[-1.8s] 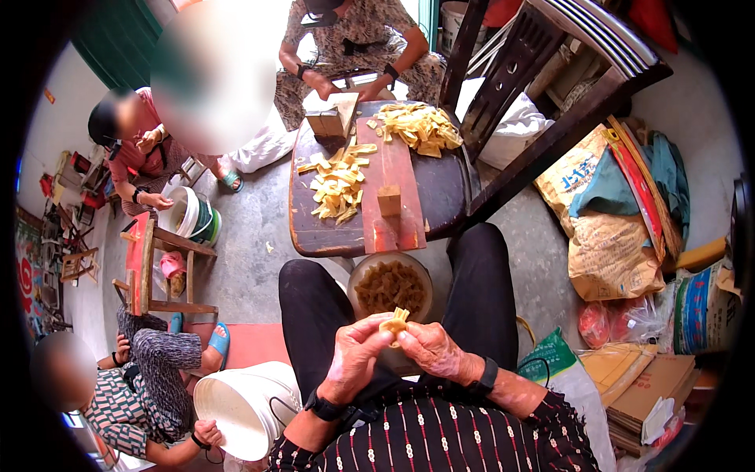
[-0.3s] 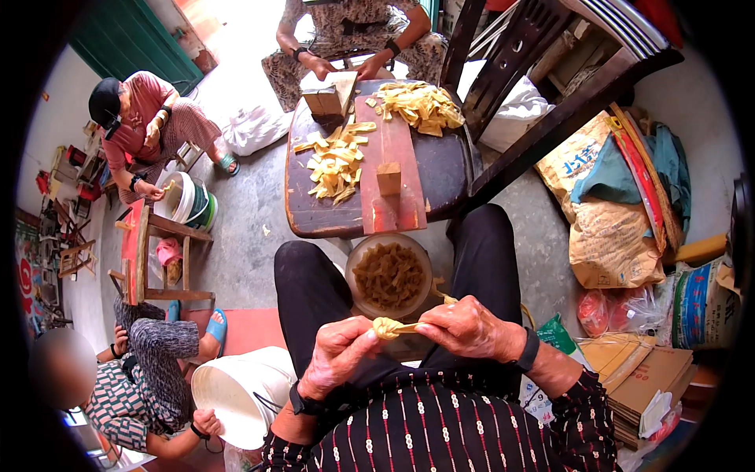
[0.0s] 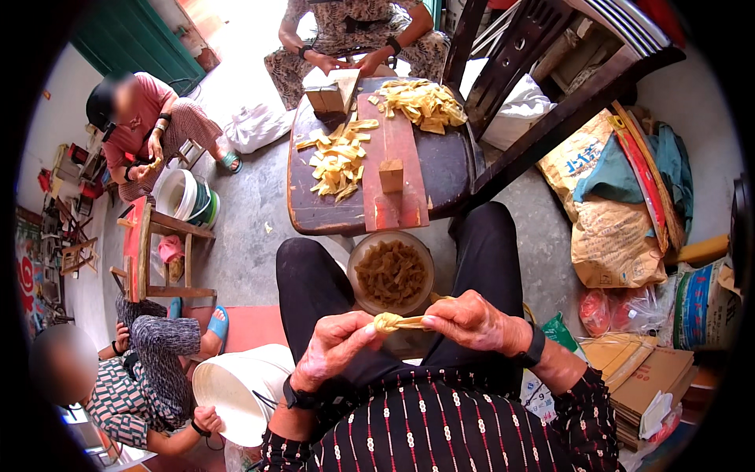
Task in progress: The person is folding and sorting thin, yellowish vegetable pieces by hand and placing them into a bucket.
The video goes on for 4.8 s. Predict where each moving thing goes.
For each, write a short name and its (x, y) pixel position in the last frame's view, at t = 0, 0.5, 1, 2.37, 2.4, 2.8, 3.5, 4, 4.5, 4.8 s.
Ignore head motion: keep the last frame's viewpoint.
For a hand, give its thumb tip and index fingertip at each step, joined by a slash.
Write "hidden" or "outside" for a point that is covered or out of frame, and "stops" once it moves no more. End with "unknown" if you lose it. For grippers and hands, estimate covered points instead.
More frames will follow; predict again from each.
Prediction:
long thin yellow strip: (396, 322) (412, 320) (394, 282) (422, 275) (422, 277) (403, 265) (383, 283) (394, 271) (413, 288) (423, 282)
left hand: (374, 332)/(383, 330) (411, 327)/(407, 322) (368, 277)/(369, 284) (417, 284)/(418, 257) (415, 287)/(416, 266) (375, 276)/(382, 253) (354, 277)/(348, 297) (397, 299)/(399, 275) (418, 326)/(419, 303) (403, 306)/(398, 292)
right hand: (427, 323)/(432, 323) (430, 322)/(435, 322) (420, 286)/(426, 285) (426, 271)/(431, 278) (426, 275)/(430, 279) (417, 270)/(423, 272) (406, 291)/(410, 289) (409, 288)/(393, 279) (422, 291)/(424, 301) (428, 300)/(427, 278)

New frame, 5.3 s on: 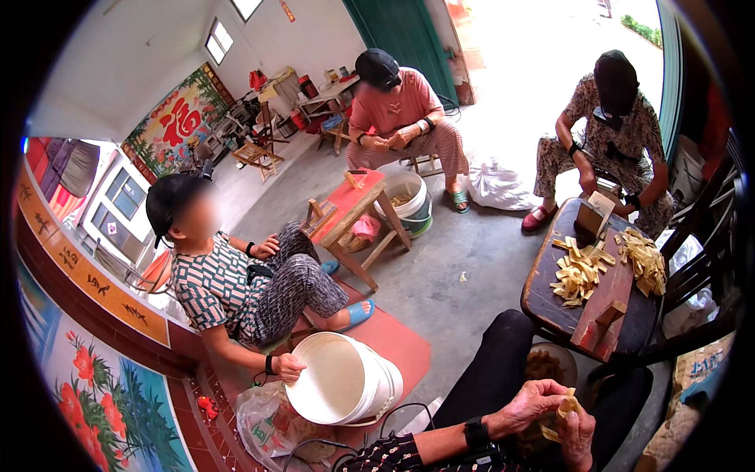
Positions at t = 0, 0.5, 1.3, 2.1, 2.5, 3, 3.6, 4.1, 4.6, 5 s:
long thin yellow strip: (570, 405) (572, 408) (558, 417) (557, 423) (552, 431) (556, 429) (571, 388) (599, 339) (601, 354) (572, 396)
left hand: (563, 399)/(569, 391) (568, 410)/(576, 409) (559, 418)/(564, 424) (552, 422)/(549, 432) (534, 426)/(531, 433) (544, 438)/(558, 421) (561, 378)/(557, 380) (594, 331)/(589, 336) (578, 340)/(570, 346) (563, 401)/(583, 378)
right hand: (573, 410)/(562, 414) (573, 409)/(560, 413) (549, 431)/(551, 421) (550, 439)/(567, 430) (567, 439)/(572, 441) (567, 435)/(566, 435) (582, 399)/(585, 400) (607, 346)/(607, 353) (605, 359)/(606, 371) (578, 403)/(579, 409)

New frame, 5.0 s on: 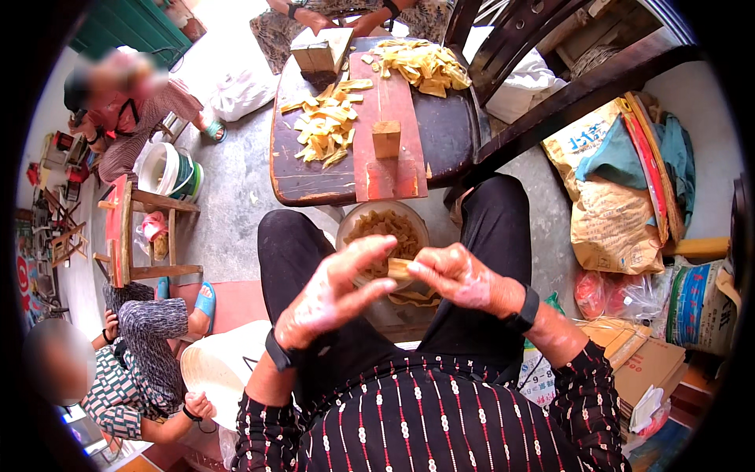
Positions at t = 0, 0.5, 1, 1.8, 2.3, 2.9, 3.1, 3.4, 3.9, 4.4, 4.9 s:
long thin yellow strip: (399, 269) (364, 313) (380, 335) (384, 284) (386, 288) (380, 300) (383, 303) (386, 295) (387, 310) (386, 303) (397, 310)
left hand: (389, 284)/(394, 244) (338, 322)/(343, 301) (360, 344)/(350, 342) (381, 310)/(389, 289) (373, 313)/(364, 294) (371, 305)/(375, 290) (376, 316)/(386, 301) (383, 308)/(390, 296) (381, 322)/(390, 317) (380, 307)/(392, 308) (381, 314)/(396, 306)
right hand: (414, 274)/(424, 276) (390, 321)/(406, 320) (400, 338)/(411, 334) (395, 306)/(387, 303) (400, 287)/(381, 283) (391, 313)/(386, 310) (393, 315)/(379, 308) (393, 311)/(385, 302) (394, 325)/(395, 321) (406, 311)/(415, 313) (411, 324)/(425, 307)

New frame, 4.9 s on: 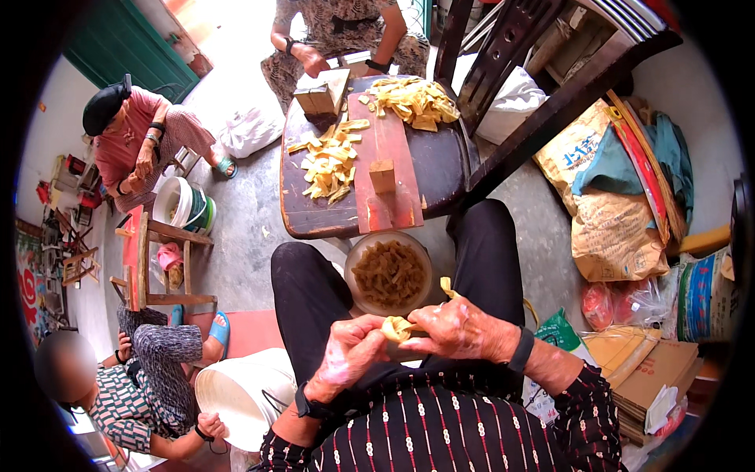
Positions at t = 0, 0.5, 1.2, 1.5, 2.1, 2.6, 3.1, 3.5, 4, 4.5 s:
long thin yellow strip: (398, 328) (388, 337) (382, 311) (387, 243) (398, 214) (402, 268) (397, 315) (381, 313) (385, 329) (353, 278)
left hand: (383, 331)/(397, 325) (354, 342)/(366, 343) (358, 308)/(359, 313) (368, 242)/(369, 245) (371, 207)/(372, 214) (379, 265)/(380, 253) (385, 315)/(391, 312) (379, 322)/(378, 301) (370, 335)/(360, 340) (347, 299)/(363, 287)
right hand: (411, 340)/(423, 324) (419, 333)/(422, 334) (411, 315)/(414, 311) (411, 243)/(420, 247) (412, 214)/(423, 220) (416, 270)/(422, 277) (409, 319)/(415, 322) (390, 316)/(394, 314) (401, 327)/(405, 329) (374, 298)/(370, 294)

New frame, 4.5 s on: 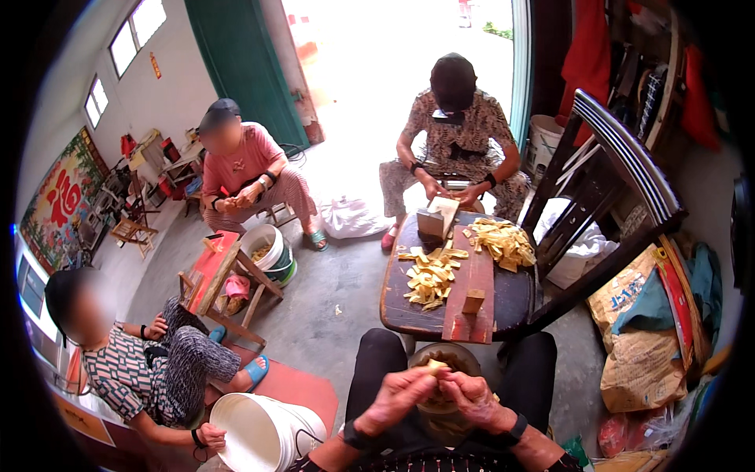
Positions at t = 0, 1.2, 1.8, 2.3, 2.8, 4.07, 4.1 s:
long thin yellow strip: (436, 367) (455, 386) (451, 390) (462, 393) (469, 401) (469, 395) (469, 395)
left hand: (432, 379)/(444, 375) (439, 393)/(442, 383) (444, 395)/(450, 384) (451, 399)/(465, 395) (461, 410)/(462, 415) (463, 395)/(464, 409) (463, 395)/(464, 409)
right hand: (445, 385)/(442, 383) (459, 389)/(450, 391) (450, 400)/(446, 402) (460, 411)/(452, 398) (476, 409)/(476, 406) (480, 404)/(470, 390) (480, 404)/(470, 389)

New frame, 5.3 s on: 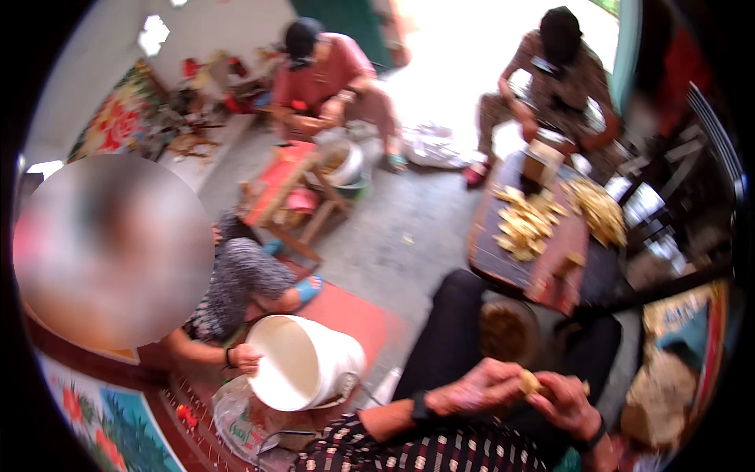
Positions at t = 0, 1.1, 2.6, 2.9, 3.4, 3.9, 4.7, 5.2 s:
long thin yellow strip: (530, 382) (530, 384) (554, 291) (579, 295) (576, 322) (535, 362) (538, 371) (546, 374)
left hand: (524, 383)/(522, 392) (523, 397)/(533, 377) (546, 282)/(540, 287) (537, 309)/(533, 307) (558, 381)/(561, 380) (525, 371)/(519, 370) (527, 363)/(528, 360) (526, 389)/(530, 385)
right hand: (530, 401)/(539, 380) (539, 391)/(539, 389) (565, 297)/(569, 306) (583, 297)/(577, 317) (588, 328)/(572, 343) (543, 359)/(531, 369) (530, 372)/(516, 383) (538, 375)/(528, 371)

